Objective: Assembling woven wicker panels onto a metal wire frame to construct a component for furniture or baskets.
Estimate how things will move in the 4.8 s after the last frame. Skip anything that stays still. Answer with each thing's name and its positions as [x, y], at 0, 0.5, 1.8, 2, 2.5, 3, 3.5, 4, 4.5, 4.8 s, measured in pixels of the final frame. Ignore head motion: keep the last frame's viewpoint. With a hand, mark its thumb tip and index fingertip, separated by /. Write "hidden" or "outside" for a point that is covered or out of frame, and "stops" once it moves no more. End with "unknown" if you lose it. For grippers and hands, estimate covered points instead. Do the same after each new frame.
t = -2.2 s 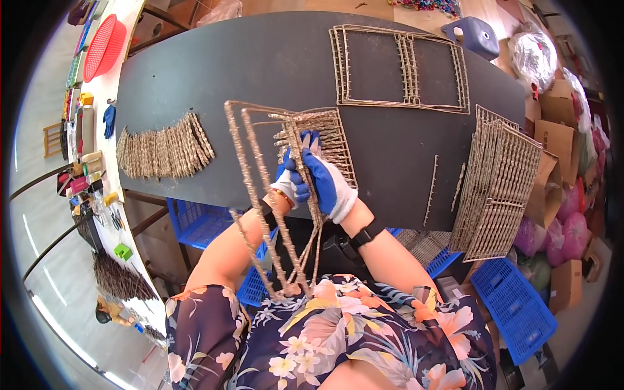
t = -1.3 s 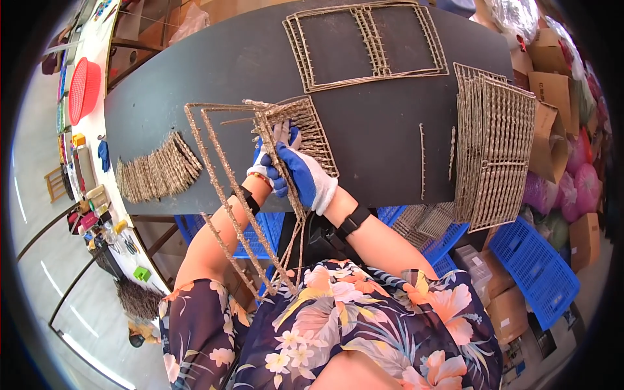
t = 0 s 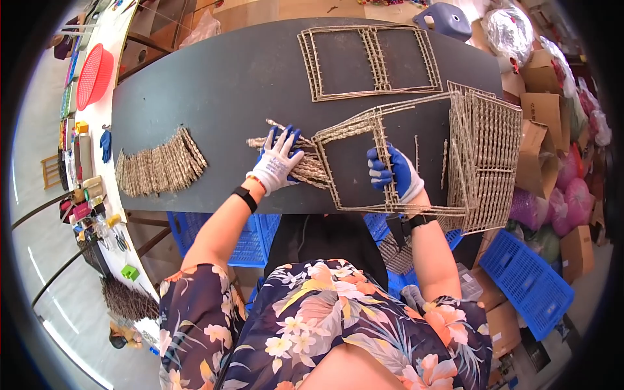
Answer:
stack of empty wrapped wire frames: [384, 158] [434, 166] [310, 170] [322, 171] [336, 153] [350, 172] [338, 155] [330, 166] [311, 184] [307, 179]
bundle of woven wicker strips: [294, 158] [274, 135] [199, 145] [199, 145] [199, 145] [199, 145] [199, 145] hidden hidden hidden
small bunch of woven wicker strips: [348, 131] hidden [340, 133] [350, 134] [331, 99] [320, 103] [297, 92] [281, 95] [270, 130] [269, 112]
single woven wicker strip: [287, 131] hidden [233, 116] [233, 116] [233, 116] [233, 116] hidden hidden hidden hidden
left hand: [294, 182]/[299, 152] [294, 141]/[264, 125] [239, 145]/[246, 147] [255, 147]/[235, 129] [311, 116]/[314, 109] [307, 122]/[298, 104] [288, 110]/[275, 89] [236, 81]/[299, 89] [234, 89]/[327, 119] [229, 95]/[308, 121]
right hand: [383, 142]/[374, 155] [435, 146]/[423, 150] [320, 154]/[320, 164] [325, 160]/[330, 164] [329, 161]/[337, 149] [333, 178]/[341, 165] [322, 164]/[330, 152] [326, 175]/[330, 153] [319, 190]/[312, 168] [319, 179]/[313, 157]

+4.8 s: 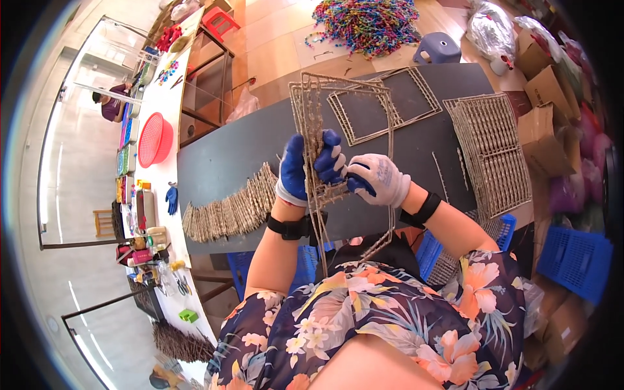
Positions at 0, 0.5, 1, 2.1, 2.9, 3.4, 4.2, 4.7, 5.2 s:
stack of empty wrapped wire frames: [343, 180] [341, 176] [343, 173] [330, 175] [333, 176] [327, 178] [317, 179] [316, 151] [349, 152]
small bunch of woven wicker strips: [313, 136] [310, 134] [313, 138] [304, 128] [302, 137] [287, 135] [281, 140] [284, 118] [319, 116]
left hand: [292, 131]/[334, 137] [292, 120]/[339, 112] [291, 121]/[331, 115] [292, 153]/[326, 123] [296, 143]/[323, 116] [283, 140]/[305, 109] [265, 133]/[292, 103] [270, 99]/[298, 93] [312, 108]/[315, 89]
right hand: [355, 189]/[346, 172] [349, 181]/[342, 164] [353, 177]/[348, 161] [345, 186]/[330, 171] [351, 181]/[335, 167] [336, 185]/[324, 169] [322, 196]/[310, 165] [320, 165]/[322, 123] [348, 148]/[346, 131]

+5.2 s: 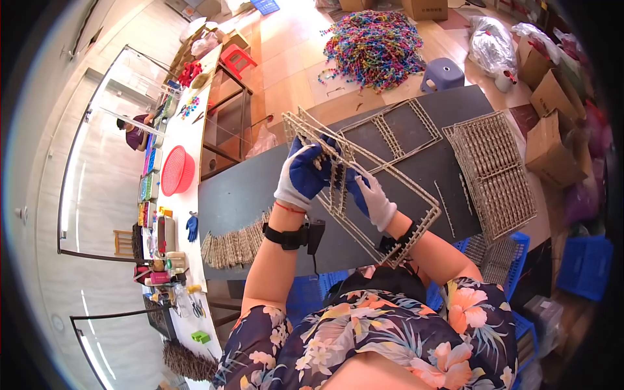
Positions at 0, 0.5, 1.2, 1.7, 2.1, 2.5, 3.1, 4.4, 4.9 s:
stack of empty wrapped wire frames: [349, 185] [353, 193] [362, 190] [368, 192] [368, 192] [388, 191] [422, 190] [388, 141] [390, 137]
small bunch of woven wicker strips: [320, 154] [325, 159] [328, 157] [332, 160] [319, 168] [323, 190] [277, 233] hidden hidden
left hand: [313, 147]/[316, 130] [321, 149]/[324, 133] [325, 146]/[326, 135] [327, 140]/[333, 134] [318, 156]/[323, 151] [323, 195]/[325, 168] [287, 239]/[271, 224] [344, 210]/[337, 205] [366, 188]/[342, 173]
right hand: [350, 182]/[347, 167] [341, 184]/[341, 167] [355, 176]/[351, 167] [359, 180]/[355, 171] [369, 189]/[365, 179] [384, 178]/[378, 172] [410, 176]/[408, 175] [388, 134]/[391, 125] [380, 136]/[387, 124]

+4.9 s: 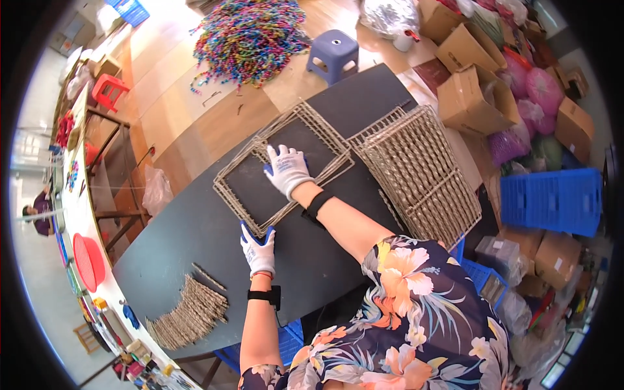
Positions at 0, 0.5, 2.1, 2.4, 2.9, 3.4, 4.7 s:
stack of wire frames with wicker panels: hidden [419, 183] [383, 229] [312, 267] [309, 267] [305, 267] [305, 275]
left hand: [270, 231]/[239, 222] [254, 224]/[222, 219] [338, 243]/[319, 225] [268, 296]/[232, 282] [279, 298]/[259, 290] [271, 303]/[270, 297] [272, 317]/[273, 314]
right hand: [267, 169]/[273, 148] [444, 180]/[464, 166] [416, 244]/[426, 215] [330, 296]/[314, 287] [314, 288]/[294, 276] [287, 259]/[271, 239] [303, 261]/[292, 245]

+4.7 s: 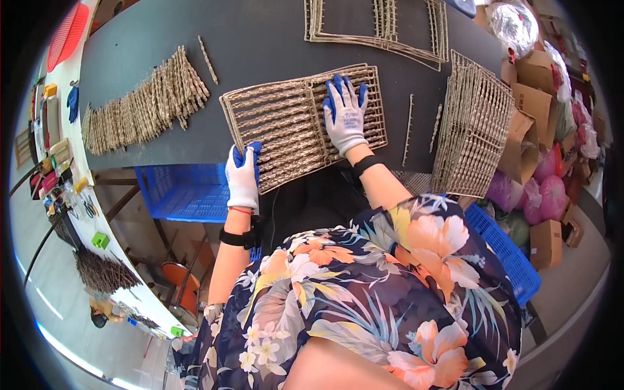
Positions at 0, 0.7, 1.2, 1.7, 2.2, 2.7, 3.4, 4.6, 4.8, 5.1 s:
stack of wire frames with wicker panels: [314, 123] [313, 118] [326, 123] [304, 115] [302, 102] [295, 96] [289, 96] [291, 94] [298, 82] [334, 89]
left hand: [251, 146]/[251, 144] [248, 141]/[247, 140] [280, 176]/[267, 164] [246, 140]/[243, 136] [298, 157]/[295, 139] [279, 148]/[286, 133] [289, 166]/[294, 147] [317, 115]/[325, 96] [324, 128]/[336, 111] [336, 128]/[349, 113]
right hand: [326, 106]/[330, 83] [325, 102]/[323, 80] [328, 119]/[341, 95] [308, 103]/[308, 108] [318, 90]/[293, 97] [319, 82]/[297, 100] [308, 91]/[301, 84] [313, 99]/[315, 72] [329, 102]/[337, 79] [353, 138]/[360, 123]

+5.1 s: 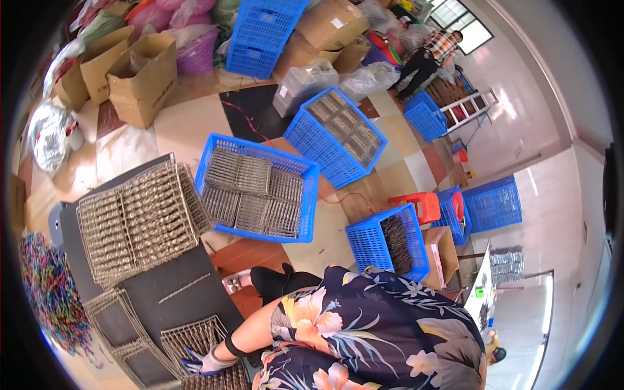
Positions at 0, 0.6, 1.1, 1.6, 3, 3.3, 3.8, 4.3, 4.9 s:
stack of wire frames with wicker panels: [203, 366] [198, 357] [206, 363] [196, 349] [162, 310] [147, 308] [152, 322] [175, 336] [211, 346]
bundle of woven wicker strips: hidden hidden hidden [199, 351] [204, 340] [210, 339] [219, 373] outside outside
left hand: [223, 314]/[206, 310] [223, 307]/[206, 302] [216, 315]/[197, 311] [225, 338]/[194, 334] [236, 331]/[196, 336] [237, 332]/[202, 336] [226, 349]/[221, 377] [216, 389]/outside [239, 375]/[245, 360]
right hand: [221, 328]/[207, 321] [222, 323]/[219, 317] [208, 339]/[214, 338] [192, 351]/[206, 360] [157, 305]/[177, 318] [135, 299]/[159, 313] [145, 315]/[161, 330] [167, 331]/[186, 343] [208, 358]/[210, 371]

